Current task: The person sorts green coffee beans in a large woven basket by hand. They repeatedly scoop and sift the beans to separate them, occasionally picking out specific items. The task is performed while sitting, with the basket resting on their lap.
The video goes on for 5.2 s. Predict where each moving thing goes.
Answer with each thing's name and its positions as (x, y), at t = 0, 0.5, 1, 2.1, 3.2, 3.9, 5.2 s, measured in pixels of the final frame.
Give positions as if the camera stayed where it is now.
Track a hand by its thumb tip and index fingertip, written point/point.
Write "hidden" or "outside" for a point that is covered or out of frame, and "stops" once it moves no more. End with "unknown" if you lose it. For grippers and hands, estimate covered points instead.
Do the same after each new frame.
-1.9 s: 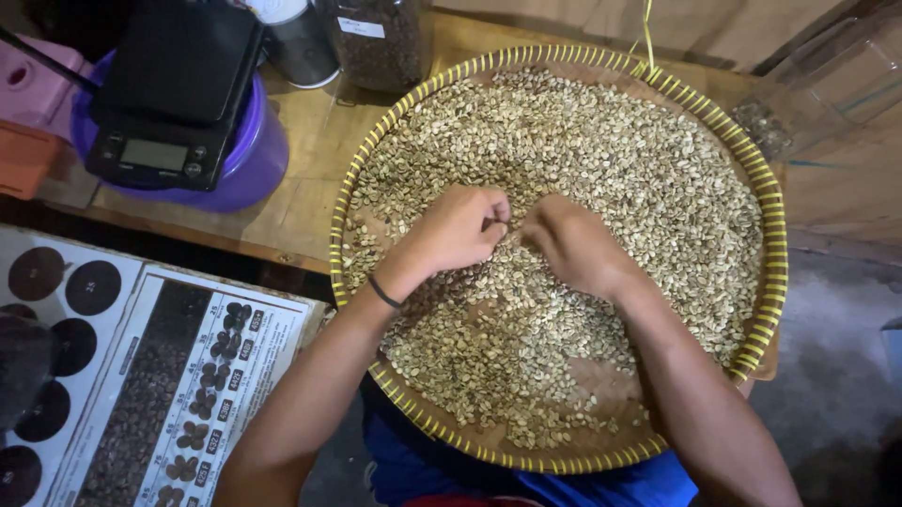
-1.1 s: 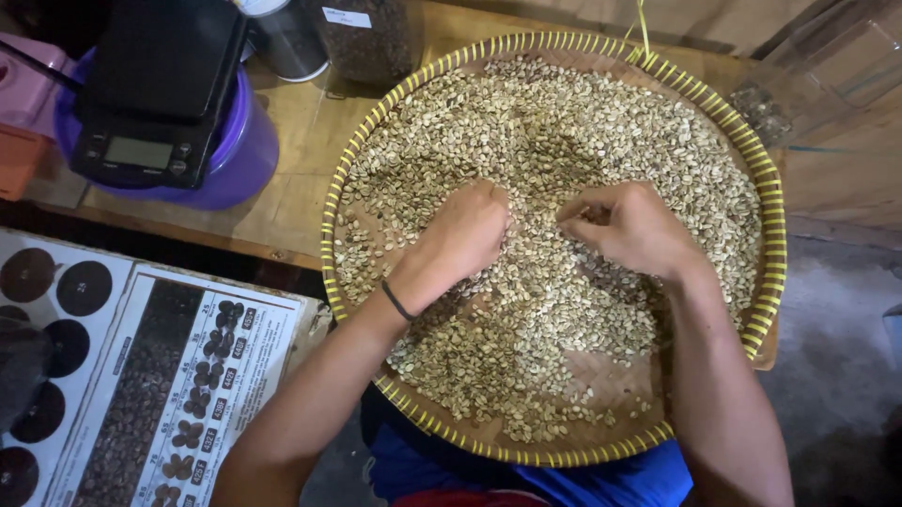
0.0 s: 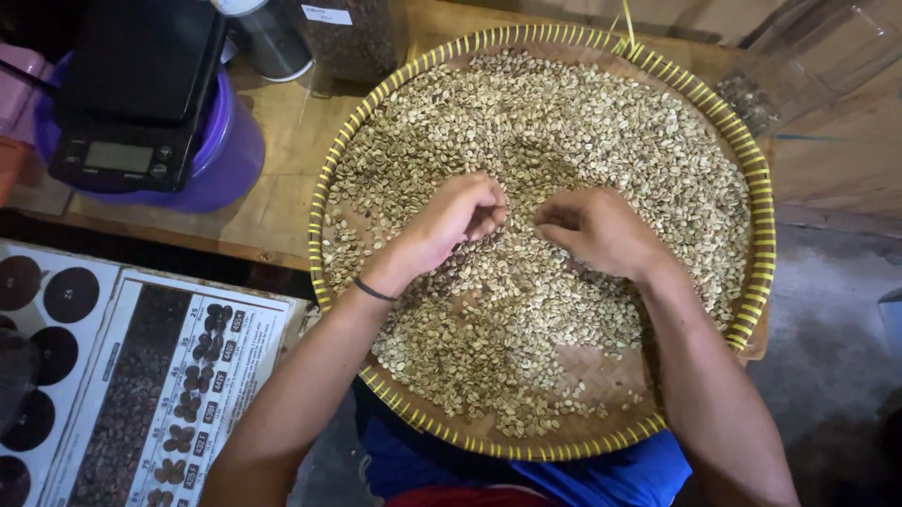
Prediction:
left hand: (495, 197)/(503, 203) (521, 241)/(530, 240) (476, 175)/(485, 185) (489, 241)/(495, 242) (458, 177)/(462, 182) (416, 201)/(428, 203) (403, 229)/(409, 225)
right hand: (542, 241)/(535, 235) (563, 196)/(561, 201) (543, 204)/(534, 206) (526, 228)/(520, 224) (517, 210)/(523, 202) (481, 211)/(465, 197) (418, 245)/(410, 234)

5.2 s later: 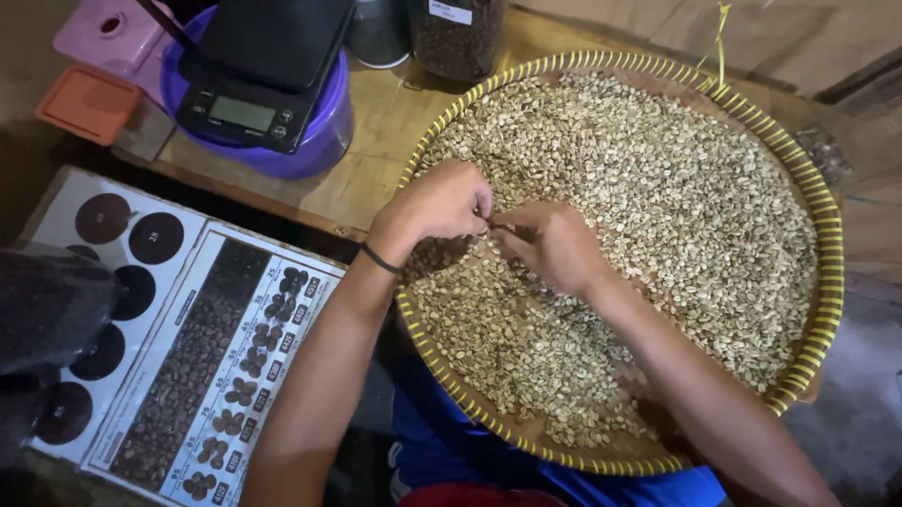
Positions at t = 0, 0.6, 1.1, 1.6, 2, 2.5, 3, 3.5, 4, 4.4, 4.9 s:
left hand: (479, 226)/(484, 223) (476, 231)/(483, 224) (506, 159)/(498, 175) (507, 219)/(508, 214) (494, 216)/(494, 216) (532, 197)/(537, 208) (513, 272)/(517, 270) (512, 296)/(514, 293) (542, 244)/(540, 247) (535, 243)/(546, 249) (549, 295)/(551, 295)
right hand: (496, 242)/(489, 231) (546, 215)/(543, 216) (517, 228)/(497, 217) (537, 231)/(534, 225) (545, 248)/(532, 240) (516, 290)/(509, 281) (563, 252)/(566, 244) (578, 291)/(567, 290) (529, 335)/(525, 323) (569, 290)/(562, 285) (621, 264)/(603, 256)

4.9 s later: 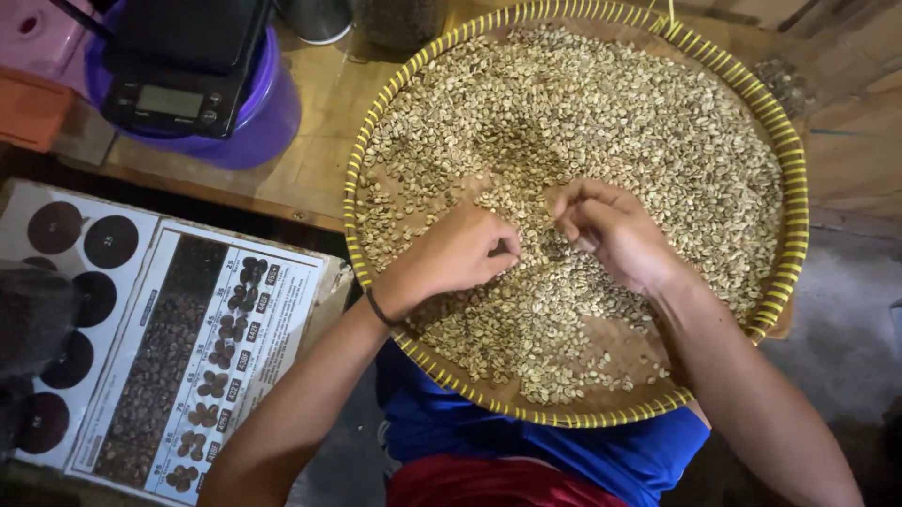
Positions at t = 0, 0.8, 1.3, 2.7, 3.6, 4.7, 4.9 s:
pile of green coffee beans: (571, 207) (570, 210) (569, 211) (573, 220) (573, 220) (591, 196) (587, 196)
left hand: (509, 258)/(512, 258) (498, 196)/(498, 205) (496, 203)/(508, 202) (507, 152)/(553, 166) (700, 197)/(685, 143) (592, 239)/(578, 170) (587, 241)/(576, 173)
right hand: (572, 217)/(554, 211) (546, 235)/(541, 224) (531, 265)/(523, 251) (553, 174)/(526, 180) (627, 162)/(590, 161) (828, 49)/(818, 48) (869, 35)/(829, 29)

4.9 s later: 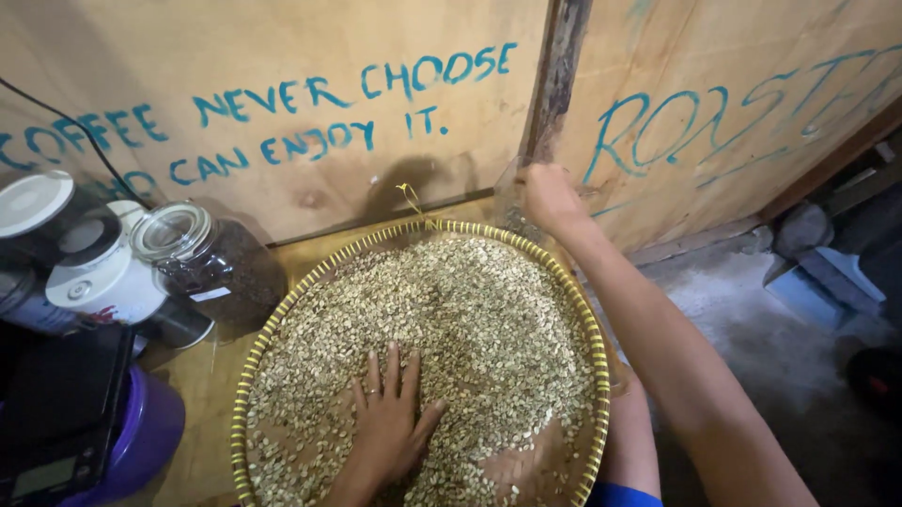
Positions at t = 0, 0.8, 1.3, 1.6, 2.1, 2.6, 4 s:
pile of green coffee beans: (423, 366) (421, 392) (417, 394) (421, 393) (424, 392) (421, 390) (425, 382)
left hand: (443, 398)/(415, 349) (372, 395)/(329, 363) (362, 384)/(319, 364) (417, 388)/(382, 354) (327, 331)/(312, 304) (408, 384)/(388, 346) (364, 355)/(362, 353)
right hand: (535, 191)/(517, 194) (386, 393)/(415, 332) (392, 438)/(376, 422) (419, 347)/(409, 340) (405, 354)/(387, 335) (412, 324)/(398, 314) (433, 331)/(426, 333)

